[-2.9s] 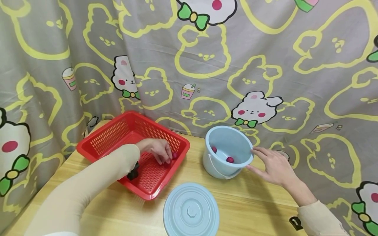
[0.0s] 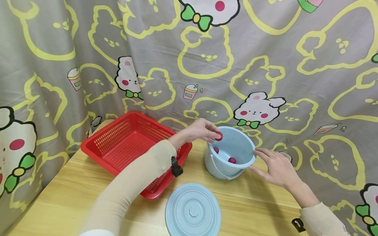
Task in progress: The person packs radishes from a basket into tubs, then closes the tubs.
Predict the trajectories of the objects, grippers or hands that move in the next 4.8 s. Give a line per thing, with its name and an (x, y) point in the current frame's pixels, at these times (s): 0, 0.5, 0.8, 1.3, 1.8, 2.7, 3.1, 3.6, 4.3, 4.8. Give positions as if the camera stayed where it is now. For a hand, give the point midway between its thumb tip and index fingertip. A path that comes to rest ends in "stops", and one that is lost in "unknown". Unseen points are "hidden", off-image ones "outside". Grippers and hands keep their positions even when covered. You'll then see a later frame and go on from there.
small red radish: (219, 136) (225, 139) (226, 140) (227, 141) (228, 143) hidden hidden hidden hidden hidden
left hand: (221, 136) (228, 140) (229, 141) (229, 142) (229, 141) (210, 134) (194, 133) (181, 138) (175, 150) (176, 153)

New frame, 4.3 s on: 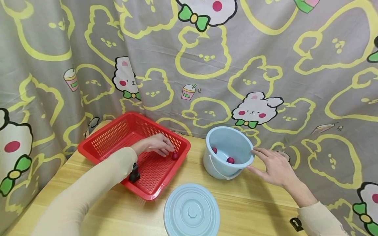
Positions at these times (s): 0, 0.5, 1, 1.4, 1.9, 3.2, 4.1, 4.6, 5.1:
small red radish: (175, 156) (175, 156) (175, 157) (174, 157) hidden (177, 136) (197, 132) (212, 136) (222, 138)
left hand: (173, 151) (175, 153) (176, 156) (176, 158) (176, 160) (177, 139) (198, 133) (213, 137) (223, 140)

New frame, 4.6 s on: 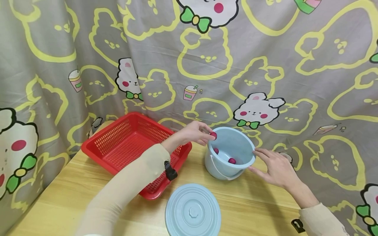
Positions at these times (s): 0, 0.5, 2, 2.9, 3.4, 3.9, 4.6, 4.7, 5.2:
small red radish: (213, 136) (223, 138) hidden hidden hidden hidden hidden hidden hidden
left hand: (214, 137) (224, 140) (230, 145) (229, 161) (217, 183) (208, 204) (191, 218) (189, 219) (180, 224)
right hand: (253, 161) (254, 161) (253, 161) (252, 164) (247, 177) (232, 194) (217, 211) (216, 213) (214, 219)

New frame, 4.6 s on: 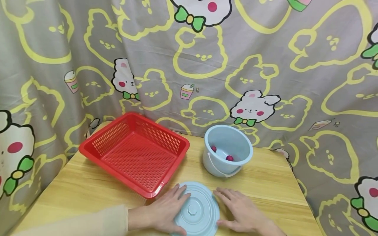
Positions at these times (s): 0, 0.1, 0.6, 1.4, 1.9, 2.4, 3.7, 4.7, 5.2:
light blue round lid: (192, 210) (192, 210) (192, 210) (198, 206) (199, 206) (200, 207) (207, 204) (215, 188) (219, 170)
left hand: (189, 216) (187, 217) (179, 222) (185, 218) (185, 217) (187, 219) (191, 217) (196, 199) (200, 179)
right hand: (215, 208) (214, 210) (213, 215) (217, 214) (218, 215) (219, 216) (227, 217) (239, 201) (243, 184)

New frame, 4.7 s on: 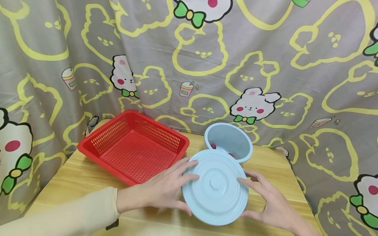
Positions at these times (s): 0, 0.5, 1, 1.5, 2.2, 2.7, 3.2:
light blue round lid: (215, 186) (220, 169) (225, 155) (230, 150) (230, 145) (229, 141) (229, 142)
left hand: (196, 197) (200, 177) (207, 163) (213, 157) (215, 150) (214, 146) (215, 146)
right hand: (239, 199) (243, 182) (248, 168) (250, 161) (247, 152) unknown

